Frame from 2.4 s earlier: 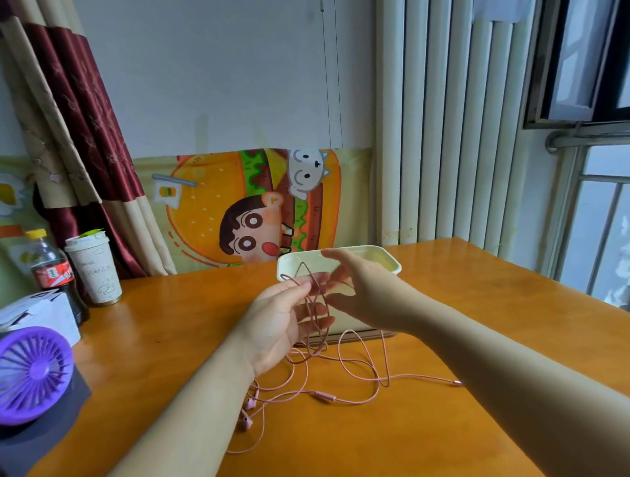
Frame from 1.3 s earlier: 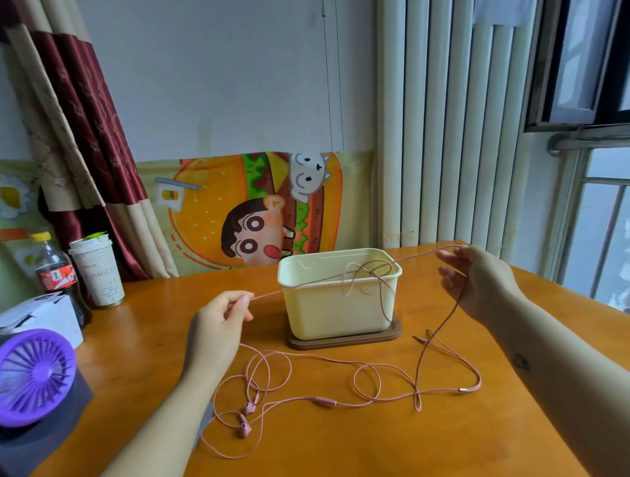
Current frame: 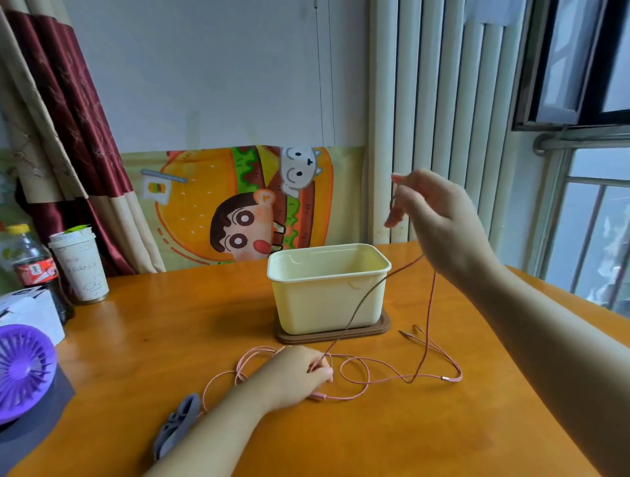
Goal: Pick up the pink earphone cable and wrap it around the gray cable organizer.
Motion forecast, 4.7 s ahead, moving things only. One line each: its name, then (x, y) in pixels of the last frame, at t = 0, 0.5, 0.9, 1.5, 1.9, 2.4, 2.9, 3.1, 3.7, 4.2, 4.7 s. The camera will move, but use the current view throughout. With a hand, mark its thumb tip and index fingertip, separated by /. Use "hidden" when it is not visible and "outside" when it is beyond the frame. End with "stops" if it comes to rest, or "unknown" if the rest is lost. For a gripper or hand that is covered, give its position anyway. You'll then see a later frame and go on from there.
pink earphone cable: (349, 359) (346, 374) (351, 372) (349, 364) (344, 375) (319, 363) (304, 361) (315, 360) (339, 343) (366, 352) (336, 360)
left hand: (337, 366)/(336, 379) (297, 307)/(311, 299) (302, 291)/(320, 279) (285, 370)/(294, 374) (240, 401)/(271, 388) (222, 308)/(241, 299) (200, 307)/(219, 295) (237, 304)/(260, 283) (272, 289)/(286, 291) (247, 278)/(258, 284) (274, 285)/(280, 291)
right hand: (399, 185)/(389, 208) (415, 264)/(425, 295) (437, 324)/(463, 317) (317, 401)/(311, 392) (328, 339)/(326, 347) (310, 378)/(300, 372) (317, 318)/(306, 313) (307, 295)/(304, 291) (336, 248)/(336, 252) (380, 275)/(379, 279) (278, 284)/(278, 295)

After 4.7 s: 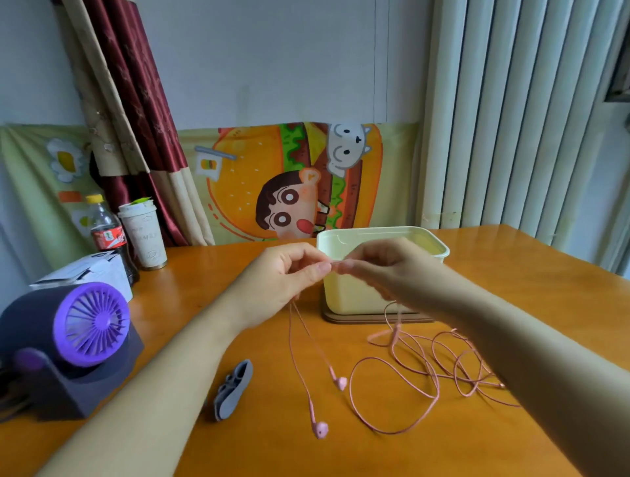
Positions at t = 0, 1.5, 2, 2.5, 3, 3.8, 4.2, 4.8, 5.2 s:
pink earphone cable: (396, 344) (427, 341) (430, 339) (427, 343) (428, 342) (422, 345) (429, 347) (398, 353) (387, 356)
gray cable organizer: (232, 389) (358, 269) (337, 263) (366, 268) (375, 277) (392, 294) (386, 298) (335, 280) (327, 270)
left hand: (332, 263)/(338, 269) (341, 269)/(379, 258) (331, 287)/(349, 259) (354, 286)/(378, 272) (379, 294)/(385, 276) (411, 320)/(408, 300) (401, 322)/(398, 309) (335, 274)/(345, 282) (326, 268)/(337, 275)
right hand: (337, 262)/(335, 273) (356, 232)/(360, 238) (384, 215)/(381, 222) (351, 243)/(348, 245) (350, 236)/(350, 240) (360, 179)/(360, 189) (382, 165)/(381, 173) (381, 257)/(379, 259) (338, 281)/(340, 279)

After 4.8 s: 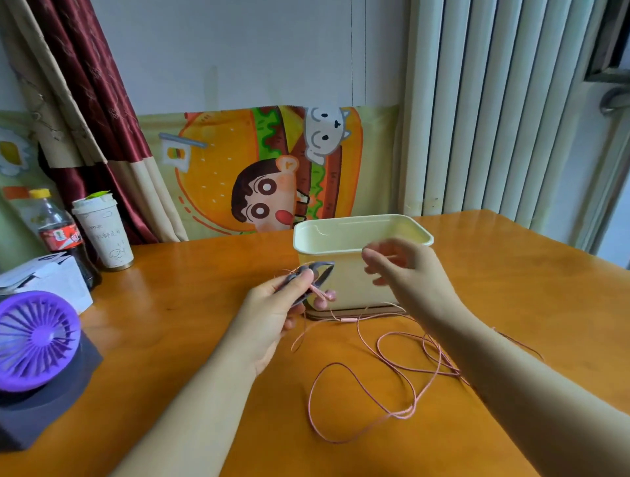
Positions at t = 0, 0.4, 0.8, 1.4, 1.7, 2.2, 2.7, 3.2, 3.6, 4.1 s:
pink earphone cable: (384, 354) (372, 356) (347, 322) (349, 324) (349, 319) (349, 320) (354, 320) (349, 332) (345, 322) (338, 319)
gray cable organizer: (307, 280) (303, 272) (293, 257) (306, 255) (306, 247) (304, 250) (343, 285) (346, 313) (330, 286) (293, 238)
left hand: (313, 269)/(324, 277) (304, 263)/(317, 270) (291, 256)/(315, 261) (303, 248)/(320, 251) (314, 248)/(325, 248) (314, 250)/(325, 254) (341, 290)/(344, 289) (345, 321)/(349, 331) (331, 295)/(334, 305) (293, 241)/(305, 238)
right hand: (363, 249)/(361, 251) (318, 277)/(319, 274) (310, 264)/(311, 261) (321, 254)/(314, 253) (322, 251)/(315, 251) (314, 259)/(307, 264) (341, 279)/(305, 258) (329, 281)/(331, 291) (319, 286)/(325, 283) (294, 269)/(302, 247)

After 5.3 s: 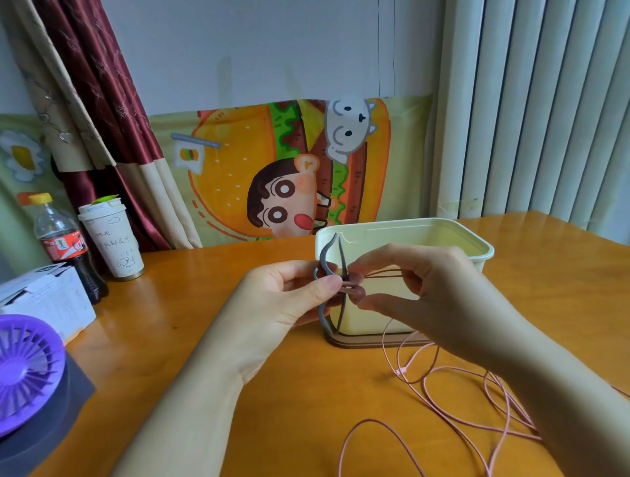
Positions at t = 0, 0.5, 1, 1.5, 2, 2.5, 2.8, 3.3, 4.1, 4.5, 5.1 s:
pink earphone cable: (402, 370) (402, 367) (402, 365) (403, 362) (397, 377) (422, 366) (417, 365) (414, 385) (438, 365) (431, 368) (424, 384)
gray cable organizer: (332, 283) (336, 276) (334, 277) (334, 272) (308, 268) (371, 298) (387, 295) (314, 270) (378, 298) (384, 295) (342, 261)
left hand: (336, 285)/(343, 272) (343, 274)/(349, 256) (345, 273)/(355, 255) (338, 274)/(344, 253) (312, 262)/(321, 248) (379, 300)/(394, 286) (395, 304)/(406, 278) (322, 266)/(328, 251) (388, 291)/(406, 279) (394, 294)/(404, 267) (337, 262)/(353, 239)
right hand: (353, 304)/(342, 279) (361, 297)/(349, 268) (354, 289)/(341, 263) (369, 280)/(354, 243) (329, 311)/(315, 313) (384, 252)/(381, 260) (381, 254)/(387, 276) (332, 309)/(324, 318) (387, 237)/(390, 248) (401, 233)/(388, 247) (345, 288)/(336, 310)

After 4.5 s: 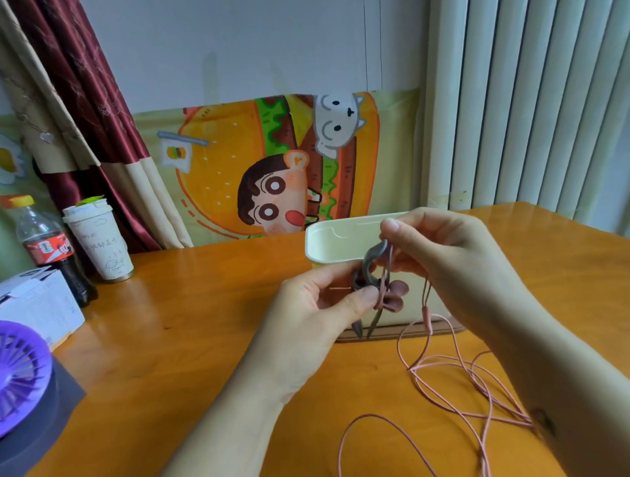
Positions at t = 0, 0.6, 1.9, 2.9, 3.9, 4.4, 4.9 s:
pink earphone cable: (418, 359) (413, 375) (427, 357) (419, 362) (417, 340) (414, 337) (404, 368)
gray cable organizer: (371, 288) (329, 256) (374, 292) (334, 277) (367, 288) (373, 290) (312, 260)
left hand: (381, 287)/(391, 260) (324, 258)/(340, 234) (370, 293)/(386, 266) (331, 276)/(330, 260) (369, 290)/(384, 268) (366, 287)/(384, 268) (313, 251)/(326, 240)
right hand: (386, 227)/(374, 241) (333, 283)/(325, 306) (397, 215)/(392, 239) (341, 274)/(342, 301) (384, 216)/(378, 241) (384, 212)/(386, 233) (334, 286)/(321, 300)

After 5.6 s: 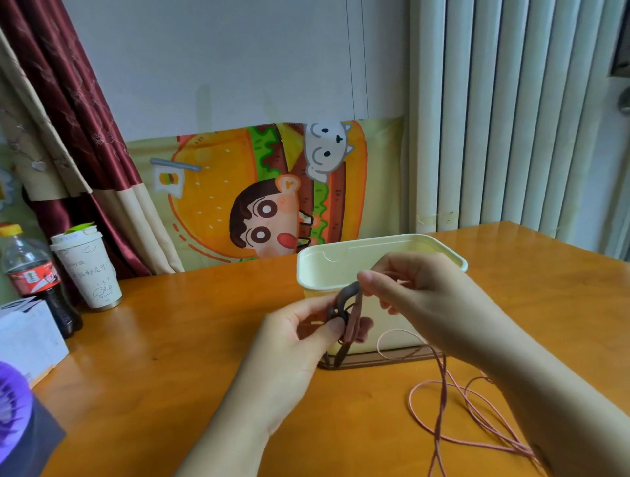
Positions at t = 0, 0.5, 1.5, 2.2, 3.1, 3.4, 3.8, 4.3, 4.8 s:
pink earphone cable: (438, 379) (423, 368) (396, 375) (417, 378) (404, 374) (390, 373) (390, 372) (389, 401) (344, 311)
gray cable organizer: (345, 321) (344, 320) (337, 305) (328, 306) (336, 349) (331, 346) (338, 335) (297, 292) (219, 284)
left hand: (343, 314)/(360, 297) (340, 320)/(355, 294) (343, 301)/(350, 276) (330, 304)/(334, 282) (349, 350)/(358, 321) (343, 340)/(362, 308) (337, 333)/(350, 299) (290, 276)/(306, 282) (216, 277)/(227, 267)
right hand: (356, 270)/(360, 293) (363, 264)/(356, 282) (336, 307)/(360, 333) (342, 298)/(351, 319) (353, 285)/(361, 304) (350, 277)/(356, 293) (356, 269)/(362, 295) (312, 324)/(318, 343) (368, 294)/(369, 334)

